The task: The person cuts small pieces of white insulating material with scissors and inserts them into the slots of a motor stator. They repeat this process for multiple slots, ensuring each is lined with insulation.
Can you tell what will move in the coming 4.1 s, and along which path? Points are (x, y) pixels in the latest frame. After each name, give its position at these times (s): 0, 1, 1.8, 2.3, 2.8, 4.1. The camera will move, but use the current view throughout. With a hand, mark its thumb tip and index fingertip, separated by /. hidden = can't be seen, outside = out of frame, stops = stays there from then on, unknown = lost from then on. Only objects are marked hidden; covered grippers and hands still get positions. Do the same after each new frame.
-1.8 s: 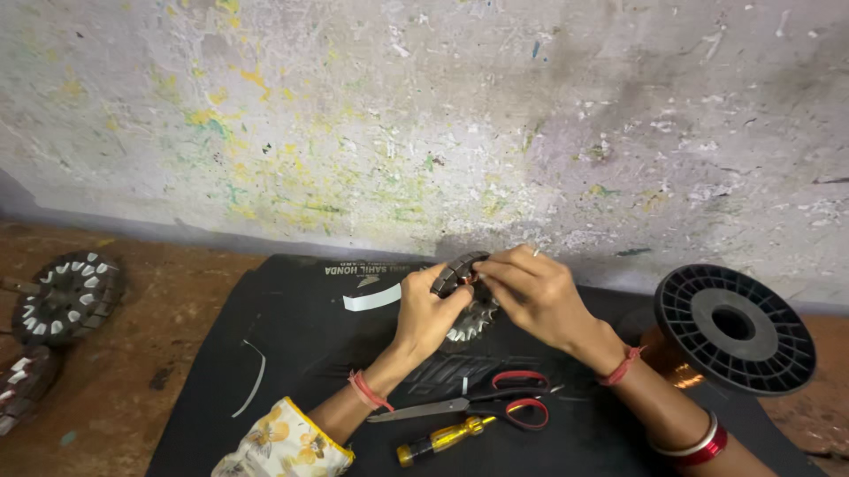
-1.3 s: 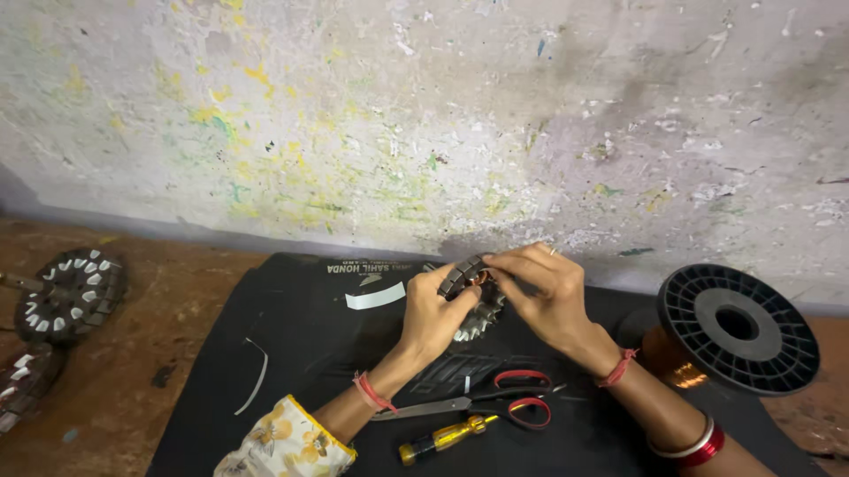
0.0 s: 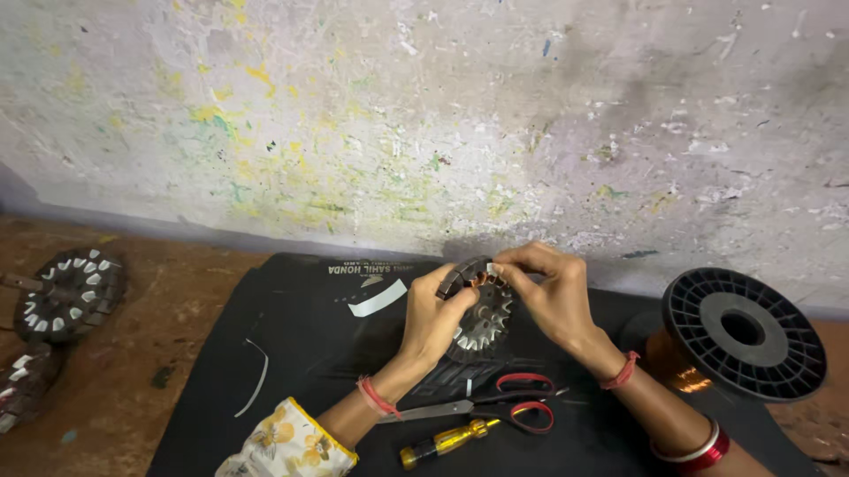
round motor stator with copper windings: (478, 307) (474, 304) (473, 307) (471, 306) (473, 307) (494, 315)
left hand: (474, 293)/(478, 286) (472, 289)/(477, 274) (473, 283)/(477, 282) (473, 284)/(475, 281) (474, 287)/(475, 283) (470, 277)/(466, 256)
right hand: (501, 268)/(502, 259) (494, 284)/(484, 274) (492, 280)/(485, 271) (486, 284)/(475, 273) (505, 294)/(477, 276) (494, 262)/(492, 256)

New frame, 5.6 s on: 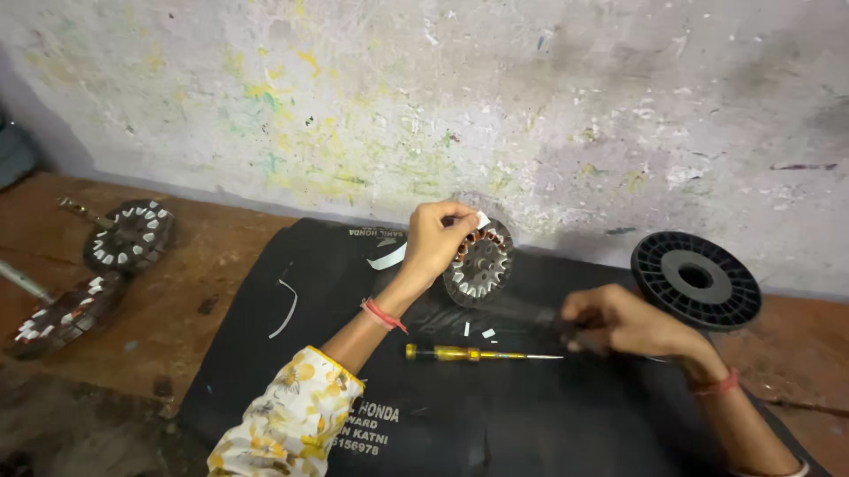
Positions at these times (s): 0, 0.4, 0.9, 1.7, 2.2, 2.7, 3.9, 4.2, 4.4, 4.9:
scissors with red and black handles: (537, 319) (536, 285) (517, 287) (516, 287) (520, 286) (520, 289) (532, 279) (528, 283) stops
small white insulation piece: (482, 220) (494, 237) (487, 252) (486, 251) (494, 262) (495, 263) (492, 262) (496, 265) (493, 262) (486, 260)
left hand: (476, 218)/(477, 217) (487, 236)/(491, 236) (483, 260)/(490, 260) (477, 253)/(487, 251) (491, 262)/(500, 265) (493, 262)/(502, 264) (491, 267)/(483, 252) stops
right hand: (576, 348)/(568, 336) (529, 323)/(537, 293) (519, 334)/(540, 306) (517, 337)/(539, 302) (517, 335)/(536, 309) (517, 337)/(540, 319) (525, 324)/(539, 304) (521, 327)/(535, 310) stops

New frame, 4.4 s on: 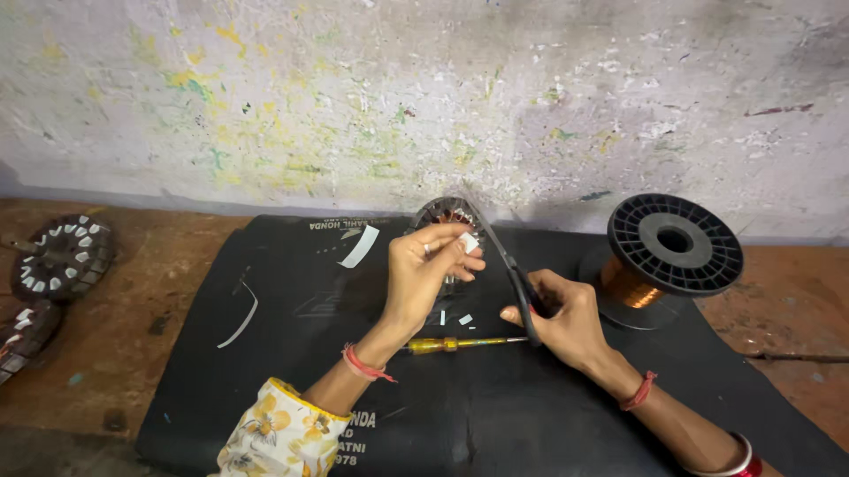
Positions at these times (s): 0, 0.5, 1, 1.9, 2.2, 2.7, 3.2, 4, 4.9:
scissors with red and black handles: (508, 262) (506, 264) (499, 268) (499, 271) (500, 272) (501, 273) (501, 274) (489, 313) (485, 315)
small white insulation piece: (468, 242) (460, 240) (464, 243) (466, 245) (467, 249) (468, 250) (468, 250) (438, 221) (493, 263)
left hand: (462, 242)/(470, 229) (462, 244)/(464, 233) (460, 244)/(465, 235) (461, 247)/(469, 239) (462, 249)/(470, 240) (462, 248)/(467, 240) (461, 247)/(466, 242) (428, 226)/(428, 217) (478, 345)/(479, 341)
right hand: (505, 312)/(519, 294) (503, 314)/(519, 297) (499, 320)/(520, 299) (497, 325)/(519, 299) (497, 324)/(518, 298) (500, 324)/(524, 308) (501, 321)/(521, 304) (541, 298)/(523, 281) (498, 259)/(496, 262)

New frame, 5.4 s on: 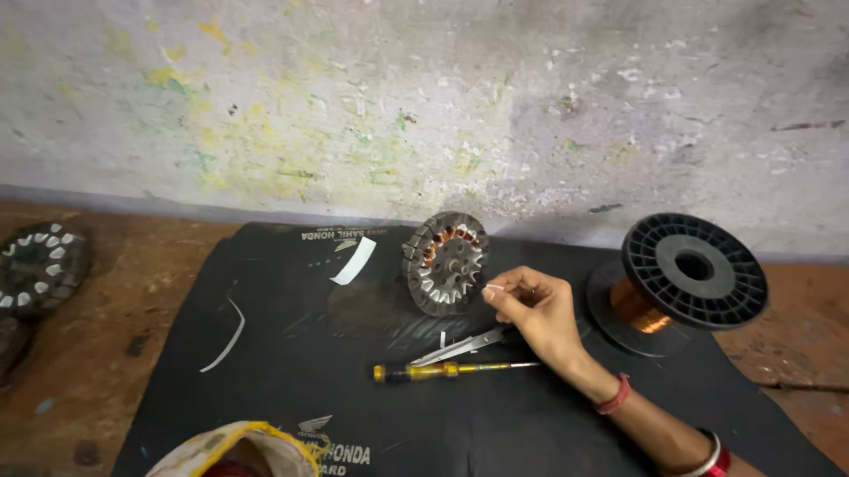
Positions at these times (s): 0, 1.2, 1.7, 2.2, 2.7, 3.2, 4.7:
small white insulation piece: (494, 288) (482, 207) (463, 215) (473, 198) (455, 220) (457, 218) (445, 220)
left hand: (494, 451)/(501, 448) (426, 205)/(427, 186) (445, 249)/(442, 229) (439, 251)/(435, 228) (436, 260)/(442, 220) (432, 265)/(441, 226) (439, 252)/(440, 229)
right hand: (488, 292)/(490, 293) (492, 213)/(488, 204) (468, 222)/(468, 197) (481, 200)/(479, 194) (470, 222)/(467, 216) (467, 239)/(468, 234) (461, 219)/(452, 212)

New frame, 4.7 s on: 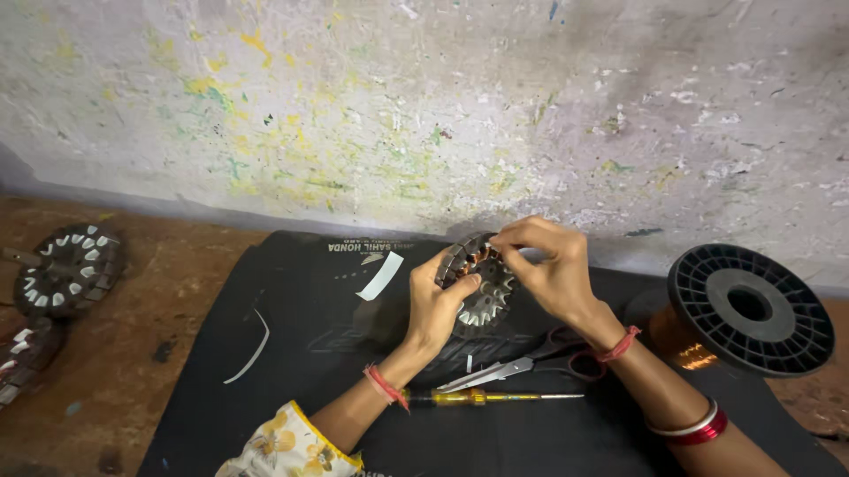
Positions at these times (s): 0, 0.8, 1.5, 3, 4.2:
right hand: (505, 246)/(496, 239) (498, 260)/(491, 250) (498, 262)/(489, 250) (493, 254)/(490, 243) (496, 249)/(492, 241)

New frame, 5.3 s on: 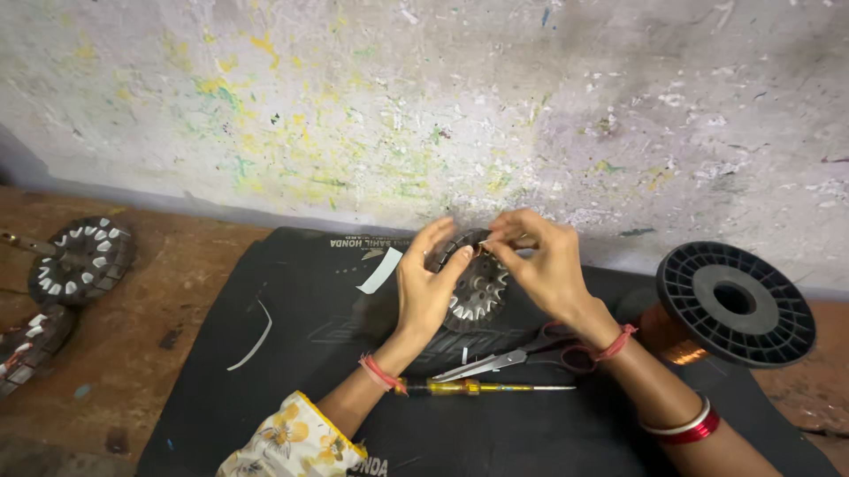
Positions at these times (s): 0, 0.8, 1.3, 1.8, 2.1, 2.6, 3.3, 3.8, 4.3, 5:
left hand: (466, 250)/(454, 225) (467, 261)/(464, 256) (473, 261)/(466, 247) (467, 251)/(464, 245) (467, 250)/(466, 244) (470, 249)/(460, 220) (472, 258)/(476, 243) stops
right hand: (491, 243)/(493, 224) (477, 261)/(477, 238) (487, 258)/(483, 245) (485, 257)/(483, 236) (486, 255)/(485, 235) (507, 236)/(508, 239) (497, 242)/(496, 242) (495, 247)/(497, 244) (493, 245)/(496, 248) (486, 248)/(490, 243)

